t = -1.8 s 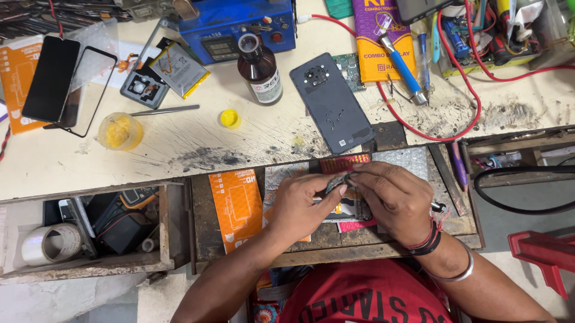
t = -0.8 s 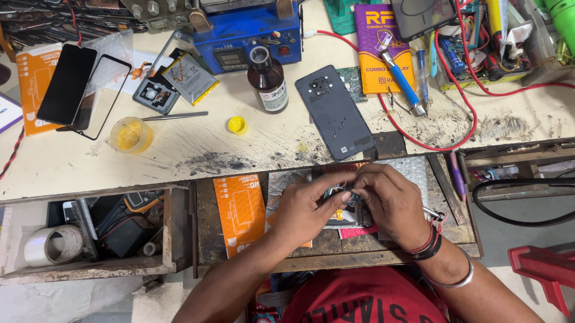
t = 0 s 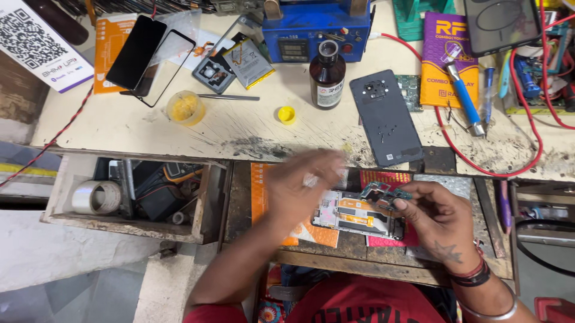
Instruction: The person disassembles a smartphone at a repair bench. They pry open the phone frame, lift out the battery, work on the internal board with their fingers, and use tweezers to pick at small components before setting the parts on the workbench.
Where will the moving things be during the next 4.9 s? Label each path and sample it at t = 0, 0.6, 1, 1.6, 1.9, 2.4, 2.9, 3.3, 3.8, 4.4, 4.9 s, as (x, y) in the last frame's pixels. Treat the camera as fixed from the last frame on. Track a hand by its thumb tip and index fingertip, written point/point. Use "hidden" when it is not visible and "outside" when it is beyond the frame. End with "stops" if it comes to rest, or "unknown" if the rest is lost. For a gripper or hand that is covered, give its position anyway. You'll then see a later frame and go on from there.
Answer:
green phone motherboard: (385, 195) (382, 195) (380, 198) (382, 203) (382, 204) (386, 209) (386, 209) (264, 95) (226, 63) (237, 68) (237, 68)
left hand: (334, 165)/(334, 154) (213, 67)/(209, 63) (246, 87)/(241, 87) (369, 207)/(377, 181) (371, 209)/(378, 183) (367, 208)/(374, 194) (362, 210)/(373, 207) (246, 100)/(239, 84) (212, 43)/(211, 34) (341, 247)/(349, 189) (339, 255)/(347, 193)
right hand: (399, 204)/(403, 190) (397, 204)/(404, 192) (398, 204)/(404, 190) (406, 206)/(401, 191) (407, 206)/(404, 194) (407, 219)/(409, 212) (411, 222)/(413, 215) (415, 204)/(420, 198) (404, 205)/(405, 196) (386, 245)/(391, 195) (393, 258)/(402, 203)

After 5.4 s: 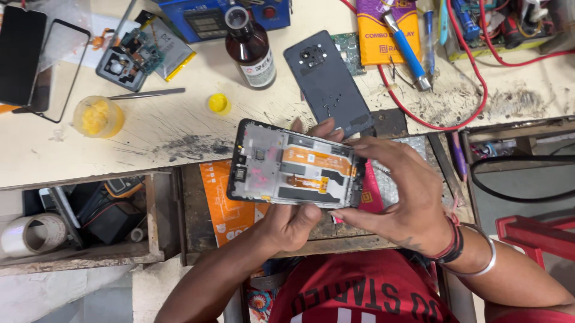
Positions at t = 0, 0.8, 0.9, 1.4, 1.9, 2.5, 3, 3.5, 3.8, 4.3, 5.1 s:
opened phone frame with orange flex cables: (296, 166) (267, 154) (269, 153) (297, 153) (302, 154) (264, 154) (257, 154) (259, 155) (260, 156) (250, 154) (242, 154)
small black speaker module: hidden (306, 206) (305, 205) hidden hidden (334, 221) (356, 206) (347, 216) (356, 188) (267, 107) (166, 70)
left hand: (313, 216)/(296, 130) (263, 178)/(297, 137) (268, 177)/(306, 146) (301, 182)/(325, 158) (304, 181)/(327, 160) (261, 178)/(303, 146) (242, 159)/(285, 121) (242, 157)/(287, 118) (247, 157)/(296, 125) (252, 150)/(298, 123) (250, 149)/(296, 129)
right hand: (339, 214)/(364, 151) (328, 216)/(327, 199) (328, 214)/(327, 199) (328, 216)/(329, 199) (331, 218)/(332, 200) (350, 213)/(354, 206) (373, 198)/(384, 201) (369, 214)/(370, 214) (378, 180)/(387, 179) (307, 106)/(318, 95) (176, 50)/(165, 42)

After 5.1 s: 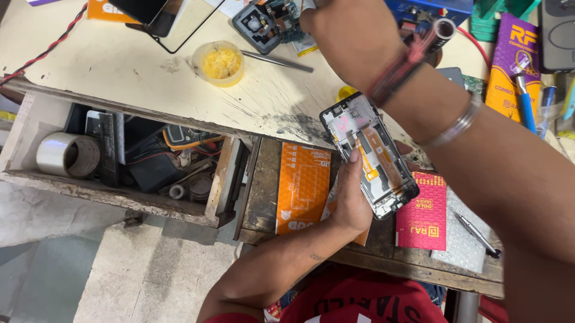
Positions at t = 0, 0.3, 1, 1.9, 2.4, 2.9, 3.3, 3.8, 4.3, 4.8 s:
opened phone frame with orange flex cables: (369, 155) (371, 155) (380, 167) (393, 170) (394, 170) (388, 171) (391, 172) (387, 170) (392, 170) (407, 175)
small black speaker module: (341, 48) (312, 26) stops
left hand: (352, 151)/(398, 148) (358, 155)/(391, 133) (374, 177)/(398, 159) (383, 176)/(411, 172) (382, 172)/(413, 173) (370, 167)/(410, 166) (373, 165)/(413, 167) (365, 163)/(412, 168) (381, 170)/(412, 173) (398, 175)/(416, 168)
right hand: (319, 35)/(313, 23) (416, 152)/(423, 140) (416, 224)/(414, 211) (420, 231)/(407, 213) (419, 231)/(407, 215) (416, 220)/(413, 211) (406, 216)/(419, 207) (420, 224)/(427, 220) (417, 230)/(410, 224) (416, 233)/(406, 228)

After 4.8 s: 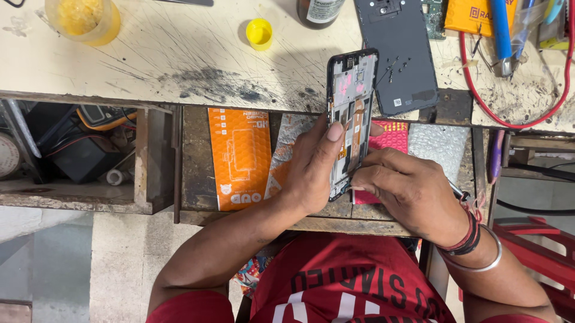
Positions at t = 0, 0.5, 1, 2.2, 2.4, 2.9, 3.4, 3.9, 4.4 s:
opened phone frame with orange flex cables: (350, 123) (344, 124) (327, 119) (334, 120) (340, 124) (341, 127) (329, 123) stops
left hand: (333, 126)/(365, 111) (327, 126)/(359, 114) (298, 117)/(357, 109) (310, 122)/(359, 113) (324, 125)/(358, 115) (323, 126)/(361, 118) (307, 122)/(356, 112) stops
right hand: (373, 185)/(359, 182) (369, 188)/(360, 183) (372, 183)/(378, 173) (361, 187)/(361, 177) (357, 188)/(359, 181) (358, 185)/(364, 179) (368, 179)/(370, 174) (367, 177)/(365, 170) (370, 170)/(376, 170)

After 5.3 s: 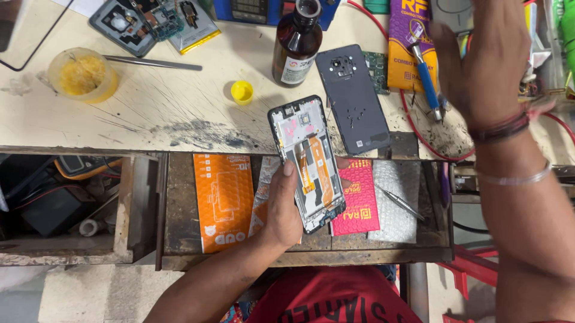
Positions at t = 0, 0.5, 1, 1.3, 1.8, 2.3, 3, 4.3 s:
left hand: (283, 162)/(327, 148) (286, 163)/(329, 151) (284, 162)/(329, 148) (285, 163)/(331, 153) (274, 161)/(327, 151) (274, 162)/(321, 147) (290, 171)/(330, 162) (300, 180)/(323, 157)

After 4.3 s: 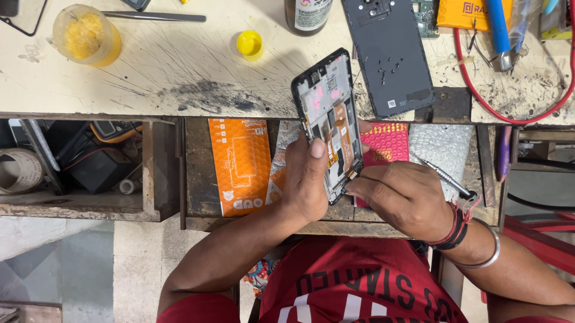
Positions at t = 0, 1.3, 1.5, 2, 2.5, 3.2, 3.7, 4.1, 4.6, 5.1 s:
opened phone frame with orange flex cables: (328, 126) (334, 131) (332, 132) (323, 139) (323, 140) (315, 130) stops
left hand: (314, 145)/(347, 117) (325, 141)/(348, 117) (321, 144)/(352, 126) (314, 161)/(336, 136) (314, 159)/(334, 132) (287, 143)/(343, 121) (280, 135)/(338, 115) (279, 134)/(338, 116) (283, 137)/(337, 115) (289, 141)/(339, 118)
right hand: (362, 196)/(353, 184) (358, 197)/(345, 181) (359, 199)/(347, 185) (356, 211)/(340, 193) (354, 211)/(337, 192) (365, 210)/(379, 186) (371, 194)/(375, 177) (373, 196)/(365, 179) (370, 190)/(356, 176) (365, 195)/(359, 179)

